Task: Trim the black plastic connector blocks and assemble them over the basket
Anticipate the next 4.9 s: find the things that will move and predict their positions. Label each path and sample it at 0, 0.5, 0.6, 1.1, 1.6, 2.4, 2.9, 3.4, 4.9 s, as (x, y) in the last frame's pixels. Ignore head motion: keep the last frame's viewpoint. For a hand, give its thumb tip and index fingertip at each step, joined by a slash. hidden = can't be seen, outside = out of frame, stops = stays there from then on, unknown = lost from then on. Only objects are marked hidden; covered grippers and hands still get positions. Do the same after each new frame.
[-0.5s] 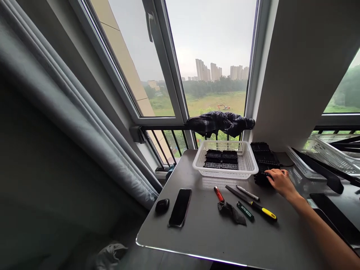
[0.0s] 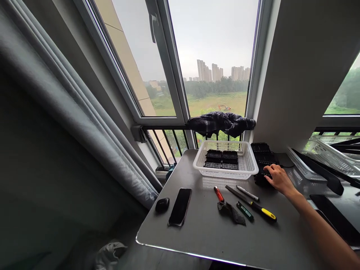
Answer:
black plastic connector block: (264, 176) (265, 169) (265, 166) (246, 162) (235, 152) (233, 152) (237, 152) (235, 151) (237, 155)
dark green lighter: (245, 211) (245, 211) (245, 211) (245, 211) (240, 206) (247, 179) (233, 160) stops
right hand: (267, 175)/(265, 171) (273, 174)/(268, 172) (272, 174)/(266, 170) (244, 175)/(236, 171) (242, 206)/(238, 200) (242, 181)/(242, 184) (235, 155)/(230, 165) (229, 159)/(227, 163) (234, 158)/(233, 166)

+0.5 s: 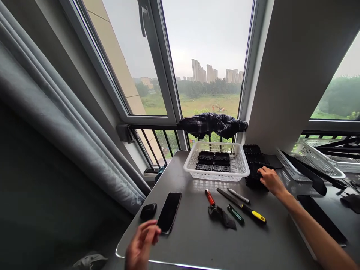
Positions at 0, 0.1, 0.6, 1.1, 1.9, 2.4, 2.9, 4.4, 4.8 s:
black plastic connector block: (256, 172) (257, 170) (238, 165) (228, 155) (225, 155) (229, 155) (227, 154) (229, 159) (225, 157)
dark green lighter: (236, 214) (236, 214) (236, 214) (231, 210) (238, 183) (225, 164) (222, 162) (223, 163) (229, 161)
left hand: (155, 228)/(155, 227) (181, 203)/(181, 200) (228, 169)/(227, 165) (219, 158)/(217, 153) (217, 158)/(214, 153) (219, 161)/(218, 156) (217, 159)/(216, 155) (218, 163)/(217, 158) (214, 160)/(213, 157)
right hand: (264, 177)/(259, 175) (263, 177)/(257, 173) (235, 179)/(228, 175) (234, 210)/(229, 204) (233, 186)/(233, 188) (227, 158)/(221, 168) (221, 163)/(219, 167) (226, 162)/(225, 170) (232, 159)/(231, 167)

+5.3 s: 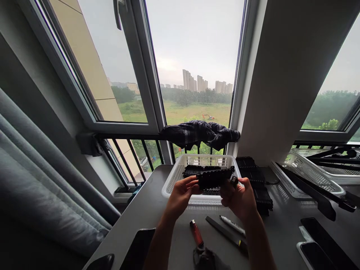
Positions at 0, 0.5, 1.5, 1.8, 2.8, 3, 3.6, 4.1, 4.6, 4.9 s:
black plastic connector block: (215, 178) (217, 179) (211, 167) (218, 174) (221, 183) (222, 183) (217, 182) (215, 178) (221, 178) (222, 179)
dark green lighter: (235, 182) (232, 185) (240, 180) (245, 179) (246, 182) (248, 181) (241, 180) (225, 190) hidden hidden
left hand: (201, 185)/(198, 178) (202, 186)/(200, 178) (200, 179)/(197, 171) (215, 187)/(207, 172) (215, 186)/(213, 176) (215, 186)/(213, 176) (211, 185)/(210, 176) (211, 184)/(209, 173) (211, 189)/(214, 177) (210, 190)/(216, 179)
right hand: (238, 179)/(236, 191) (234, 183)/(233, 192) (227, 177)/(233, 181) (231, 175)/(238, 179) (232, 176)/(237, 181) (232, 176)/(238, 182) (229, 175)/(235, 179) (226, 181)/(223, 191) (221, 186)/(221, 196) (223, 185)/(223, 194)

